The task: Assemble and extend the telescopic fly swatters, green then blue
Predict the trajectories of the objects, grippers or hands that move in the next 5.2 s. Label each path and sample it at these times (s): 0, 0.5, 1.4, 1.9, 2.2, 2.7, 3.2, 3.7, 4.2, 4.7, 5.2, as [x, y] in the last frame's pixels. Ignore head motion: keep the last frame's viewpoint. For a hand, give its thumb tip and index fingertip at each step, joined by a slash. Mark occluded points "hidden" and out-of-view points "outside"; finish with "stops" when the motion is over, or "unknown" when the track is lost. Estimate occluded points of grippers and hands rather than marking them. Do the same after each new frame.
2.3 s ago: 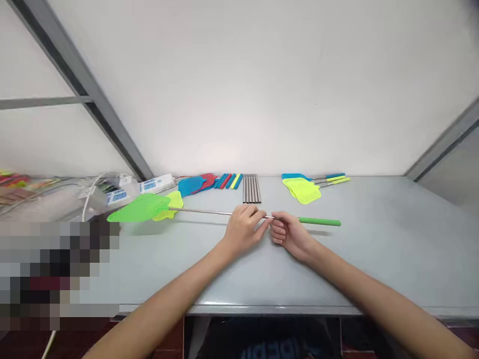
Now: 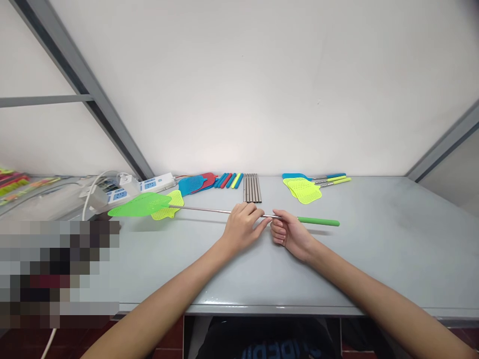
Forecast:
left hand: [269, 220]/[262, 218] [267, 219]/[255, 221] [267, 220]/[252, 223] [267, 219]/[252, 223] [267, 219]/[251, 222] [264, 218]/[249, 220] [264, 218]/[249, 221] [262, 217]/[248, 218] [260, 215]/[246, 217] stops

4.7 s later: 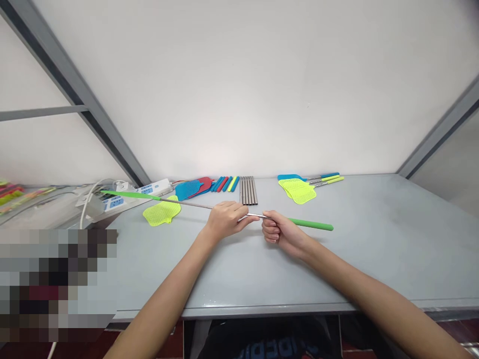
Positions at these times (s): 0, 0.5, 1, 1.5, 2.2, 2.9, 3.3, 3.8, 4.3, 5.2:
green telescopic fly swatter: [215, 208] [217, 209] [217, 208] [217, 207] [218, 205] [218, 205] [219, 205] [220, 205] [220, 206] [225, 211]
left hand: [254, 217]/[241, 219] [254, 216]/[240, 218] [253, 214]/[237, 216] [248, 213]/[233, 215] [243, 211]/[227, 213] [242, 209]/[227, 212] [241, 209]/[226, 212] [240, 208]/[226, 212] [239, 209]/[225, 214] [249, 212]/[238, 216]

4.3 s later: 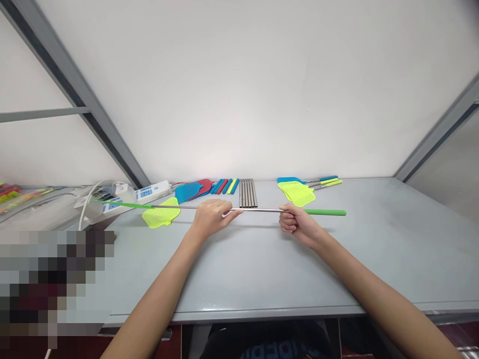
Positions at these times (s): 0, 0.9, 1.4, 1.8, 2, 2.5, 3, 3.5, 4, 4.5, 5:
green telescopic fly swatter: [221, 208] [225, 213] [225, 212] [219, 216] [216, 217] [212, 220] [211, 220] [212, 221] [211, 221] [212, 220] [214, 216]
left hand: [239, 211]/[225, 216] [249, 215]/[238, 219] [248, 215]/[241, 217] [257, 222]/[248, 222] [257, 220]/[250, 223] [261, 223]/[258, 225] [259, 222]/[254, 228] [259, 223]/[254, 229] [263, 224]/[254, 228] [263, 222]/[258, 227] [262, 219]/[255, 223]
right hand: [280, 208]/[295, 217] [281, 208]/[293, 220] [278, 210]/[290, 221] [272, 213]/[284, 225] [271, 214]/[282, 225] [268, 215]/[279, 228] [269, 214]/[279, 227] unknown

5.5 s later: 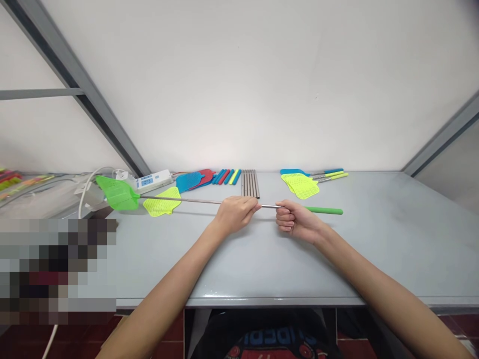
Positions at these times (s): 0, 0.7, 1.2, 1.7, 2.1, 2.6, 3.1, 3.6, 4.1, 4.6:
green telescopic fly swatter: [219, 203] [218, 202] [219, 202] [214, 202] [215, 203] [210, 205] stops
left hand: [258, 206]/[252, 210] [250, 204]/[245, 208] [249, 204]/[243, 209] [247, 204]/[244, 207] [249, 205]/[244, 211] [254, 210]/[248, 210] stops
right hand: [277, 204]/[290, 212] [278, 203]/[292, 211] [277, 203]/[289, 213] [274, 203]/[283, 217] [275, 202]/[280, 219] [276, 200]/[280, 220] [275, 200]/[280, 220] [275, 202]/[279, 219] [277, 199]/[287, 214] [276, 201]/[287, 215]

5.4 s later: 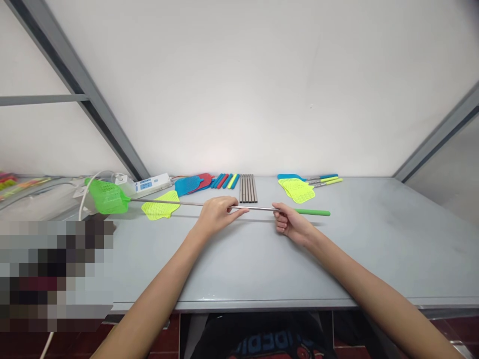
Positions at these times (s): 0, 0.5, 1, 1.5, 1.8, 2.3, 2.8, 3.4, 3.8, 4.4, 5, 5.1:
green telescopic fly swatter: [208, 205] [205, 206] [201, 210] [198, 207] [194, 209] [198, 210] [205, 209] [207, 207] [207, 207] [203, 205] [200, 210] [198, 214]
left hand: [247, 210]/[236, 211] [245, 210]/[233, 211] [240, 210]/[237, 212] [236, 209]/[235, 211] [236, 210]/[235, 213] [237, 212]/[236, 213] [239, 212]/[235, 211] [239, 210]/[236, 211] [239, 210]/[237, 211] [236, 209]/[235, 210] [240, 212]/[239, 215] [245, 214]/[242, 217]

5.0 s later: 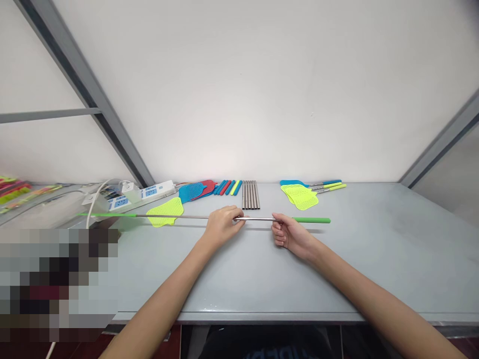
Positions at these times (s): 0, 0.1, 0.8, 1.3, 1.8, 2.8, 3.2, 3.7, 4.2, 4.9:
green telescopic fly swatter: [204, 217] [201, 221] [196, 222] [206, 219] [208, 215] [211, 213] [216, 213] [211, 213] [214, 212] [215, 211]
left hand: [243, 219]/[242, 222] [248, 221]/[245, 224] [266, 223]/[258, 226] [270, 219]/[257, 225] [268, 216]/[255, 222] [263, 212]/[252, 221] [260, 210]/[248, 221] [260, 215]/[247, 220] [256, 213]/[251, 215] [254, 212]/[251, 212]
right hand: [274, 214]/[281, 228] [274, 215]/[281, 229] [270, 216]/[277, 231] [278, 214]/[291, 225] [281, 211]/[294, 222] [283, 209]/[299, 221] [288, 208]/[303, 219] stops

